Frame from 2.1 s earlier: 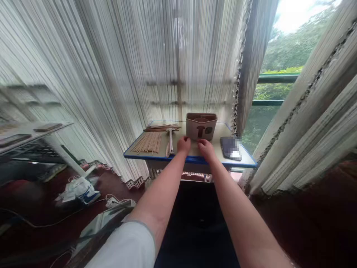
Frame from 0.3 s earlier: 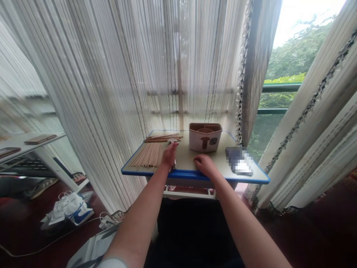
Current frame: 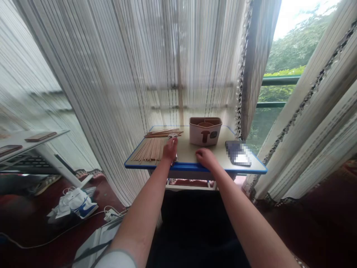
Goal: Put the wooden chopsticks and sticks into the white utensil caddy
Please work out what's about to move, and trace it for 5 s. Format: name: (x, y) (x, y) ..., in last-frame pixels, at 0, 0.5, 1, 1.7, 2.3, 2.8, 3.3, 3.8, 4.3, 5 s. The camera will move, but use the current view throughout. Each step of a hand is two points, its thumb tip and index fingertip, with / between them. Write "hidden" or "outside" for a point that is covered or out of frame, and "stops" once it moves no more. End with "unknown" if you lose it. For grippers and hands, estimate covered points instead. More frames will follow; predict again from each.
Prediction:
steel slotted ladle: (173, 140) (170, 146) (172, 145) (175, 144) (177, 139) (178, 135) (180, 126) (191, 116) (212, 91) (208, 109)
right hand: (198, 154)/(195, 154) (188, 147)/(185, 144) (176, 147)/(177, 151) (178, 146)/(179, 151) (178, 143)/(179, 149) (179, 144)/(180, 148) (184, 140)/(182, 139) (195, 133)/(193, 129) (215, 111)/(214, 106) (211, 119)/(211, 117)

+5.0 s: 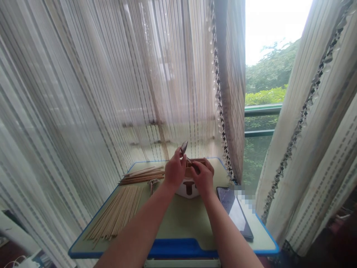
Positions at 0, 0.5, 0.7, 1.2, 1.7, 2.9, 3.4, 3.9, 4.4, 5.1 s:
steel slotted ladle: (152, 188) (152, 188) (152, 188) (152, 188) (152, 188) (142, 217) (139, 210) (144, 209) (153, 197) (151, 190)
steel slotted ladle: hidden hidden hidden hidden hidden hidden (155, 227) (155, 217) (154, 208) (158, 208)
left hand: (185, 155)/(182, 147) (184, 160)/(180, 152) (183, 160)/(179, 153) (160, 173)/(153, 166) (149, 191)/(149, 192) (147, 194)/(147, 193) (146, 190)/(148, 189) (151, 192)/(151, 193) (153, 194)/(154, 195) (153, 192)/(151, 190)
right hand: (193, 167)/(193, 163) (202, 166)/(204, 161) (202, 167)/(204, 162) (197, 173)/(206, 165) (164, 197)/(164, 192) (152, 203)/(154, 205) (148, 213)/(150, 218) (153, 206)/(154, 212) (161, 196)/(160, 203) (160, 195)/(160, 202)

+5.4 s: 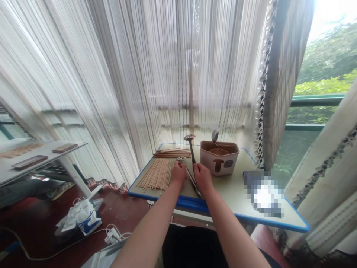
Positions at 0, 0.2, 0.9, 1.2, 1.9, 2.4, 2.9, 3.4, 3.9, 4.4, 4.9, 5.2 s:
steel slotted ladle: (192, 153) (192, 152) (188, 149) (213, 138) (227, 123) (221, 128) (224, 134) (221, 138) (220, 137) (216, 134) (214, 134) (213, 137)
left hand: (184, 163)/(182, 163) (181, 161)/(181, 162) (188, 142)/(188, 147) (217, 130)/(216, 133) (231, 120)/(230, 118) (224, 127)/(224, 126) (223, 139)/(221, 129) (223, 140)/(222, 130) (223, 136)/(225, 125) (223, 137)/(220, 126) (219, 136)/(217, 124) (203, 139)/(200, 134)
right hand: (196, 164)/(194, 170) (197, 164)/(194, 170) (194, 167)/(191, 164) (216, 160)/(213, 156) (228, 141)/(227, 140) (224, 140)/(223, 139) (229, 145)/(227, 143) (224, 146)/(223, 144) (222, 141)/(220, 142) (219, 143)/(217, 141) (218, 142)/(216, 144) (217, 143)/(215, 139)

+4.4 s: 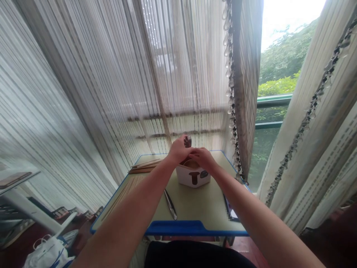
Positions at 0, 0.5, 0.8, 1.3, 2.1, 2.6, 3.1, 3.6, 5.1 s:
steel slotted ladle: (170, 203) (170, 203) (170, 203) (166, 194) (162, 185) (160, 182) (163, 184) (166, 176) (201, 135)
left hand: (193, 148)/(189, 137) (189, 149)/(186, 136) (172, 154)/(169, 148) (154, 185)/(153, 178) (155, 183)/(159, 182) (159, 183)/(162, 186) (162, 185)/(165, 185) (164, 179)/(168, 182) (194, 141)/(186, 134)
right hand: (191, 155)/(189, 152) (190, 154)/(188, 155) (188, 156)/(187, 151) (179, 189)/(177, 185) (174, 203)/(173, 202) (176, 200)/(174, 195) (173, 200)/(171, 194) (176, 197)/(173, 191) (202, 148)/(200, 144)

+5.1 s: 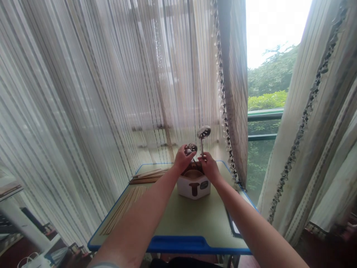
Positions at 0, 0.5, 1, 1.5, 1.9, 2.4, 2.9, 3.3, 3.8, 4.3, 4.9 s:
steel slotted ladle: (202, 145) (201, 151) (201, 153) (201, 153) (206, 149) (209, 148) (208, 153) (206, 153) (209, 155) (217, 154) (217, 158)
left hand: (195, 152)/(188, 145) (198, 151)/(193, 142) (206, 152)/(199, 139) (208, 153)/(203, 141) (211, 151)/(208, 142) (217, 149)/(212, 136) (216, 153)/(209, 145) (216, 155)/(208, 143) (221, 155)/(214, 144) (230, 155)/(226, 145) (226, 164)/(220, 144)
right hand: (202, 158)/(200, 155) (200, 160)/(199, 159) (202, 165)/(197, 158) (197, 163)/(195, 165) (199, 160)/(196, 163) (200, 162)/(198, 167) (201, 161)/(199, 166) (199, 162)/(197, 165) (205, 175)/(215, 166) (200, 183)/(212, 173) (199, 185)/(211, 174)

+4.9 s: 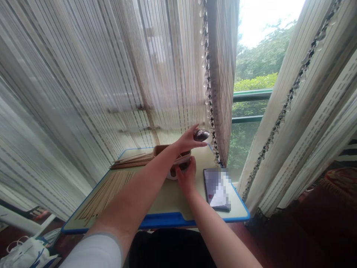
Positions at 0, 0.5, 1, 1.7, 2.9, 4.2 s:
steel slotted ladle: (197, 140) (192, 143) (191, 146) (188, 144) (190, 144) (188, 147)
left hand: (205, 145)/(201, 125) (194, 150)/(195, 147) (191, 152)/(193, 150) (186, 150)/(187, 151) (191, 151)/(192, 144) (158, 170)/(152, 160)

